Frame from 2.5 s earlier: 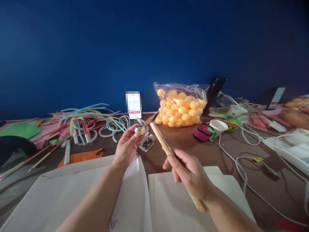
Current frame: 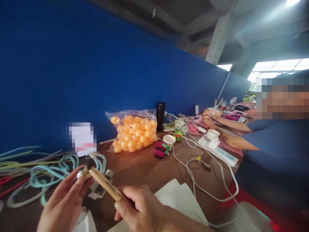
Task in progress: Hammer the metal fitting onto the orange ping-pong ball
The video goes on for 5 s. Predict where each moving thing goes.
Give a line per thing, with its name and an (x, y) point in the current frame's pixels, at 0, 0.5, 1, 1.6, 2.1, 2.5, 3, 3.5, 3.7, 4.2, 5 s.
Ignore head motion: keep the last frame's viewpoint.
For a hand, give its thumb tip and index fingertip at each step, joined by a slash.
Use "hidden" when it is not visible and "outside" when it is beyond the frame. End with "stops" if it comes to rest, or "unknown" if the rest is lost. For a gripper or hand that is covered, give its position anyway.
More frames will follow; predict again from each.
small hammer with wooden handle: (112, 189) (92, 197) (118, 184) (90, 187) (90, 187) hidden hidden hidden hidden hidden hidden
left hand: (87, 175)/(85, 165) (81, 175)/(82, 166) (84, 178)/(84, 166) (84, 177)/(85, 166) (83, 177)/(86, 167) (82, 177)/(84, 166) (83, 178)/(89, 167) (79, 176)/(85, 167) stops
right hand: (120, 202)/(115, 210) (124, 187)/(122, 190) (137, 185)/(134, 174) (106, 184)/(102, 186) (103, 184)/(99, 187) (103, 165)/(99, 171) (95, 169)/(97, 172) (89, 172)/(94, 171) (92, 173)/(94, 171) (93, 177)/(95, 175) (95, 167)/(99, 165)

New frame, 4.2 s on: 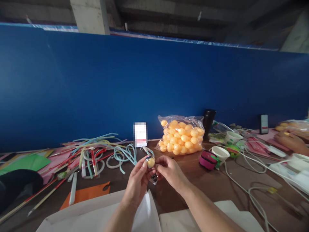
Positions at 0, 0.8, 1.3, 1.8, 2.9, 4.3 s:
right hand: (154, 165)/(155, 164) (158, 157)/(159, 157) (160, 157)/(160, 156) (163, 157)/(163, 155) (156, 162)/(156, 163) (157, 164)/(158, 165)

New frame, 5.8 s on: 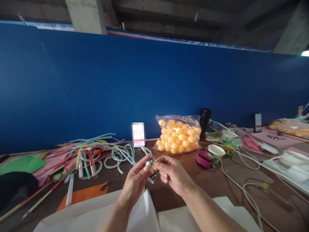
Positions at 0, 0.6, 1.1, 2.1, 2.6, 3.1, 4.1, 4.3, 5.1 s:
small hammer with wooden handle: hidden hidden hidden (179, 176) (170, 173) (165, 180) stops
orange ping-pong ball with metal studs: (151, 165) (151, 166) (152, 167) (143, 161) stops
left hand: (148, 166)/(150, 155) (149, 167)/(151, 155) (149, 167)/(151, 155) (139, 162)/(141, 154) (142, 162)/(141, 153) stops
right hand: (155, 162)/(157, 165) (156, 164)/(157, 162) (155, 164)/(157, 163) (183, 182)/(179, 181) (176, 178)/(165, 178) (169, 186)/(158, 183) stops

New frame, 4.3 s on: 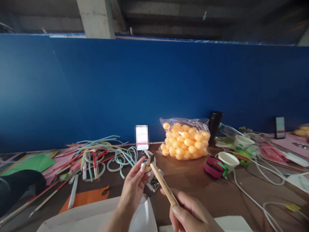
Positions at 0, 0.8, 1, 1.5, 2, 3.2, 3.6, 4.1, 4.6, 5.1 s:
small hammer with wooden handle: (167, 190) (168, 190) (172, 186) (168, 191) (167, 191) (170, 189) (167, 192) (166, 191) (165, 192) (170, 189)
right hand: (170, 201)/(160, 192) (170, 200)/(161, 192) (175, 196)/(164, 188) (170, 202)/(161, 192) (169, 202)/(161, 192) (171, 204)/(161, 191) (168, 206)/(159, 193) (167, 206)/(160, 192) (167, 207)/(159, 193) (172, 203)/(161, 190)

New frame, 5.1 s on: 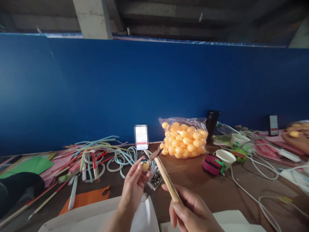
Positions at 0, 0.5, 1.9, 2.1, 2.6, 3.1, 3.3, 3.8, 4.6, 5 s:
right hand: (172, 199)/(162, 188) (169, 204)/(159, 190) (168, 202)/(159, 190) (168, 201)/(160, 190) (170, 204)/(161, 189) (168, 204)/(160, 192) (168, 204)/(159, 191) (168, 203)/(160, 191) (168, 201)/(160, 190) (168, 205)/(159, 192)

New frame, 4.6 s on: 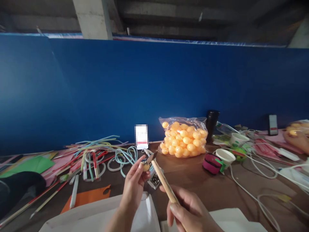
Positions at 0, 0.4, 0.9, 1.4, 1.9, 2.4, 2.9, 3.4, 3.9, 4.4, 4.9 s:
right hand: (169, 199)/(161, 188) (169, 202)/(160, 190) (169, 204)/(159, 191) (171, 200)/(160, 188) (169, 204)/(159, 189) (167, 205)/(158, 192) (168, 203)/(160, 191) (167, 203)/(159, 191) (167, 201)/(159, 192) (171, 202)/(160, 189) (167, 206)/(157, 192)

